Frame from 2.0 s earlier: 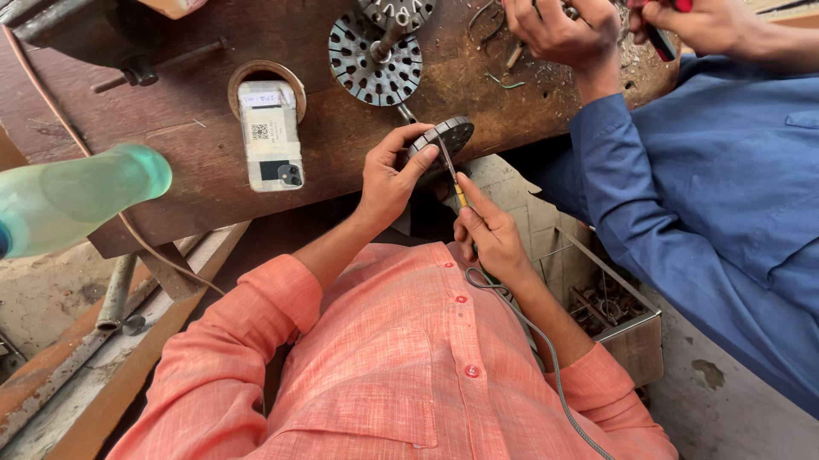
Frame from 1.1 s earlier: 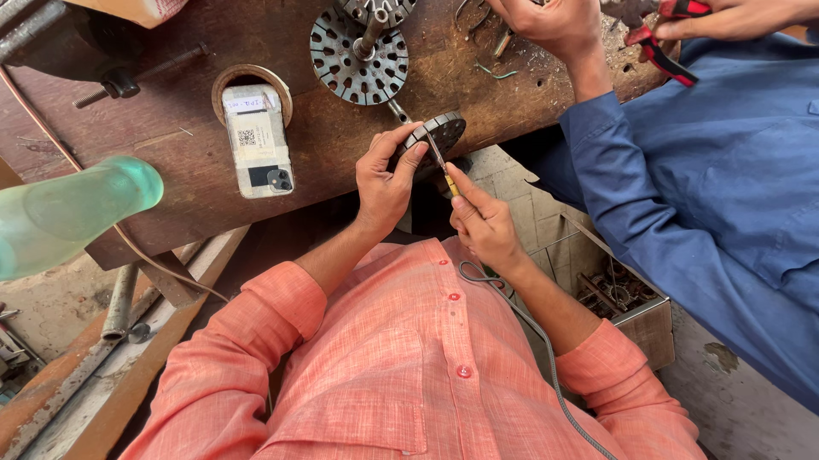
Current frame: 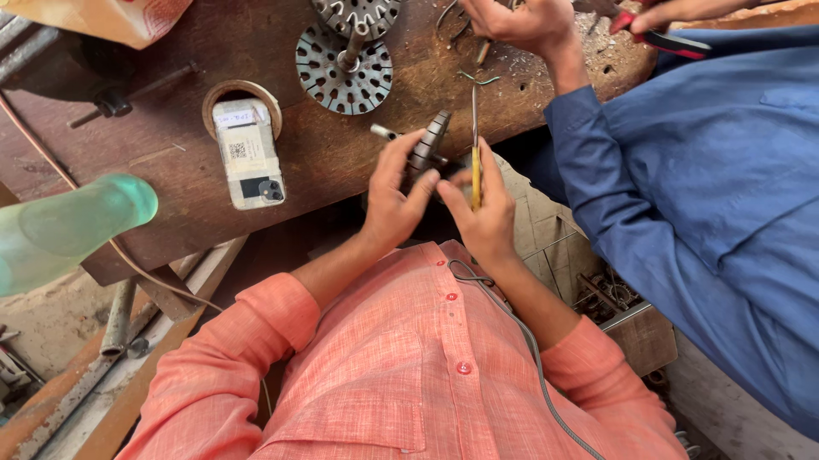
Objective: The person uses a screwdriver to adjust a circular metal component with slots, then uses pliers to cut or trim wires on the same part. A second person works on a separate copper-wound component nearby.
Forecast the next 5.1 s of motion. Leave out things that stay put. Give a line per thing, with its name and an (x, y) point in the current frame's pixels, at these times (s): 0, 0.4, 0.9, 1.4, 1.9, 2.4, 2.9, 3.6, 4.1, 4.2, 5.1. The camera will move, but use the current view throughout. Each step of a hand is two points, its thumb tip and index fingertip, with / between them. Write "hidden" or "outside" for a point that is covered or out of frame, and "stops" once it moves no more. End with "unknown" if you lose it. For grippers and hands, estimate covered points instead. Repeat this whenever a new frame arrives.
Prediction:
dark slotted metal stator disc with shaft: (427, 147) (421, 140) (416, 133) (403, 121) (392, 120) (387, 120) (380, 115) (380, 79) (369, 123) (368, 149) (396, 111)
screwdriver with yellow shaft and green handle: (476, 176) (453, 147) (484, 141) (453, 140) (443, 101) (425, 100) (415, 95) (431, 68) (495, 133) (497, 148) (409, 126)
left hand: (431, 177)/(421, 134) (406, 157)/(383, 94) (407, 117)/(402, 109) (398, 104)/(390, 96) (404, 97)/(374, 96) (400, 96)/(373, 89) (391, 91)/(365, 85) (386, 50)/(366, 43) (369, 135)/(353, 116) (372, 164)/(351, 140) (406, 167)/(391, 124)
right hand: (446, 185)/(481, 139) (440, 157)/(442, 138) (481, 153)/(483, 119) (463, 163)/(458, 127) (446, 125)/(436, 81) (458, 127)/(428, 87) (445, 125)/(418, 83) (458, 98)/(442, 51) (474, 152)/(483, 106) (473, 169)/(485, 120) (394, 133)/(419, 81)

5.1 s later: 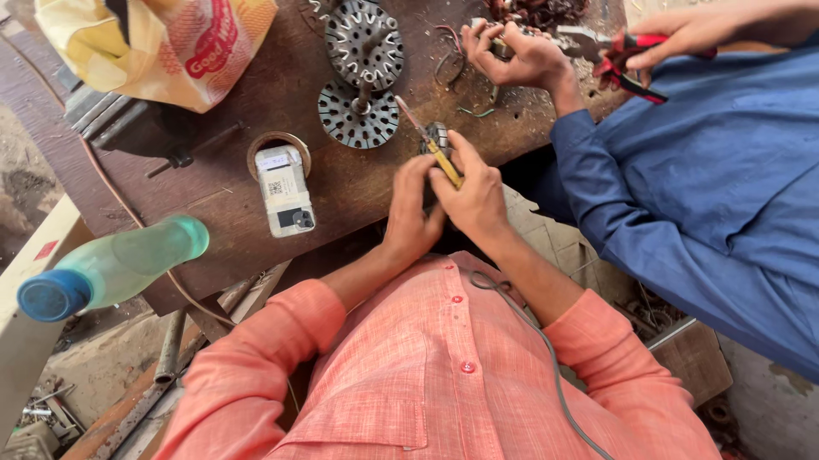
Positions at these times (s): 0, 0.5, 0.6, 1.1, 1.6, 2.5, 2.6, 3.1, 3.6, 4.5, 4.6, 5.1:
dark slotted metal stator disc with shaft: (434, 151) (430, 161) (425, 151) (428, 147) (431, 157) (436, 161) stops
screwdriver with yellow shaft and green handle: (444, 162) (480, 166) (464, 184) (454, 191) (454, 198) (455, 203) (456, 206) stops
left hand: (442, 197)/(431, 158) (424, 160)/(418, 148) (423, 154)/(415, 142) (422, 150)/(420, 137) (427, 157)/(423, 144) (430, 162)/(426, 150) (431, 163)/(427, 150) (429, 165)/(426, 151) (426, 168)/(423, 154) stops
right hand: (432, 168)/(451, 127) (481, 179)/(478, 148) (472, 199)/(466, 167) (459, 204)/(453, 176) (459, 210)/(454, 182) (457, 217)/(454, 188) (459, 218)/(455, 190) (459, 220)/(454, 192) (462, 221)/(455, 193) (462, 223)/(455, 198) stops

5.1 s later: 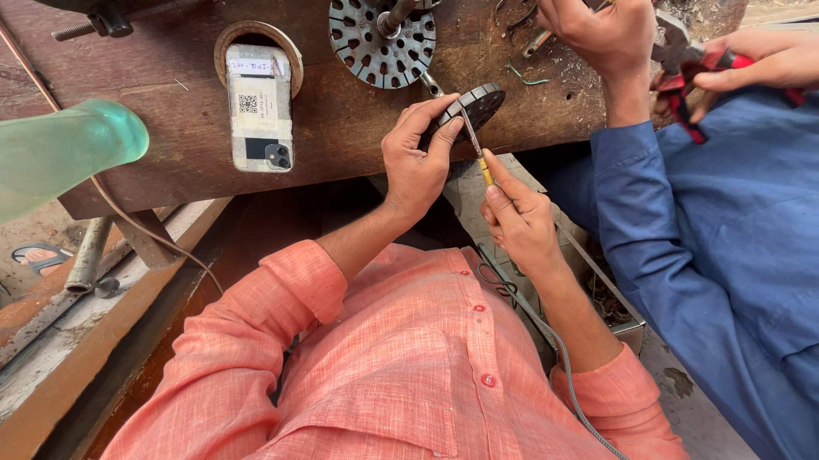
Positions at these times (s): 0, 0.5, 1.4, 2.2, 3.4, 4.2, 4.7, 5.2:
dark slotted metal stator disc with shaft: (466, 115) (466, 121) (462, 121) (464, 118) (475, 120) (469, 123) (474, 123) (475, 95)
screwdriver with yellow shaft and green handle: (486, 172) (487, 175) (488, 174) (477, 173) (490, 179) (530, 173) (529, 156) (550, 142)
left hand: (456, 122)/(455, 98) (459, 127)/(457, 103) (453, 130)/(452, 105) (448, 127)/(441, 107) (459, 128)/(455, 116) (464, 151)/(461, 129) (461, 156)/(470, 135) (481, 187)/(386, 79)
right hand: (490, 193)/(485, 156) (488, 192)/(486, 154) (488, 192)/(482, 156) (484, 195)/(479, 157) (497, 191)/(495, 154) (521, 180)/(523, 150) (547, 102)/(501, 128) (526, 112)/(533, 117)

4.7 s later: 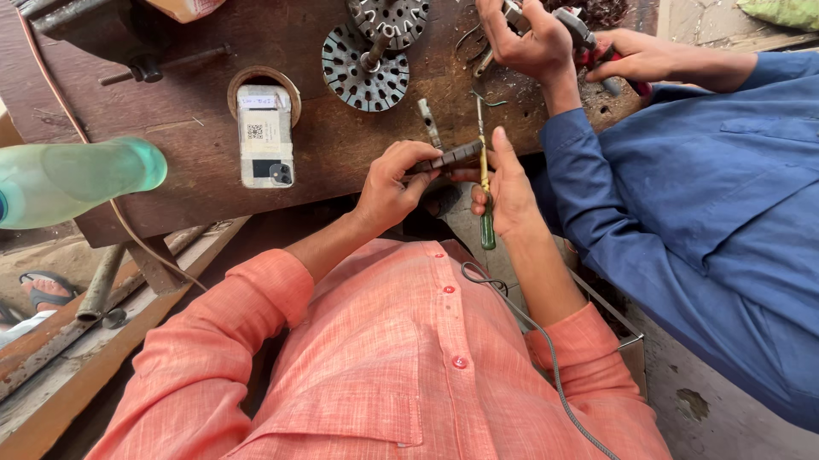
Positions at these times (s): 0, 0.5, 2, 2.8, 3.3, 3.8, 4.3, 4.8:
dark slotted metal stator disc with shaft: (444, 158) (446, 137) (371, 110) (396, 132) (376, 153) (451, 110) (399, 10) (399, 10)
screwdriver with yellow shaft and green handle: (484, 172) (493, 155) outside stops
left hand: (428, 176)/(434, 155) (440, 190)/(365, 103) (222, 191)/(375, 62) (287, 210)/(414, 74) (314, 160)/(381, 118) (374, 179)/(395, 177) (316, 186)/(326, 190) (323, 198)/(337, 200)
right hand: (500, 135)/(464, 158) (483, 142)/(489, 147) (396, 301)/(427, 273) (443, 241)/(459, 249) (452, 174)/(446, 140) (450, 135)/(455, 118) (452, 170)/(448, 166) (408, 175)/(413, 175)

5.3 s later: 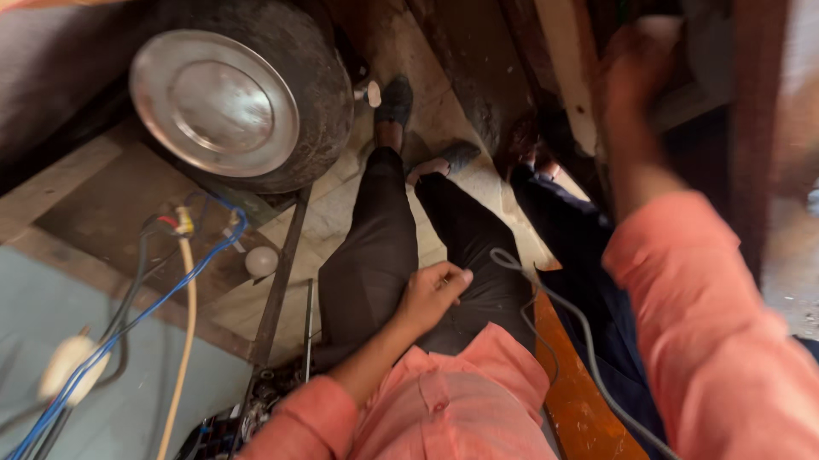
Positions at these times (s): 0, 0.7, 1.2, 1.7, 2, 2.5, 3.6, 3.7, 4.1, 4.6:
left hand: (468, 272)/(465, 280) (476, 302)/(474, 309) (466, 319)/(464, 323) (438, 373)/(439, 374) (451, 380)/(453, 385) (522, 455)/(518, 436) unknown

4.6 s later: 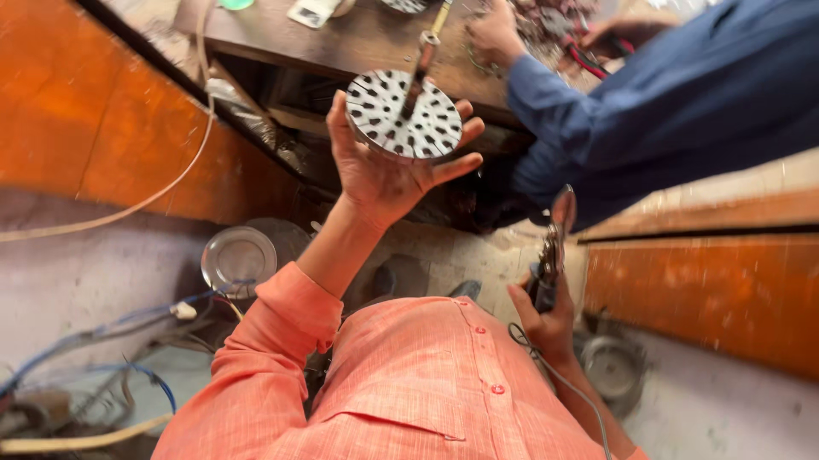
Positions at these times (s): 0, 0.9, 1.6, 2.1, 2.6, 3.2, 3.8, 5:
dark slotted metal stator disc with shaft: (403, 115) (412, 81) (405, 113) (405, 121) (409, 128) (397, 132) (457, 153) (476, 159)
metal snips with blue-black handles: (552, 256) (483, 267) (482, 253) (489, 251) (491, 255) (491, 264) (553, 200) (514, 180)
left hand: (335, 92)/(432, 75) (313, 47)/(434, 44) (323, 84)/(374, 65) (391, 90)/(412, 105) (381, 94)/(398, 102) (344, 86)/(375, 91) (415, 110)/(501, 137) (418, 128)/(488, 158)
right hand: (515, 285)/(527, 270) (467, 333)/(467, 288) (470, 325)/(471, 277) (478, 337)/(475, 285) (483, 337)/(478, 293) (492, 349)/(482, 311) (494, 224)/(577, 178) (487, 212)/(542, 169)

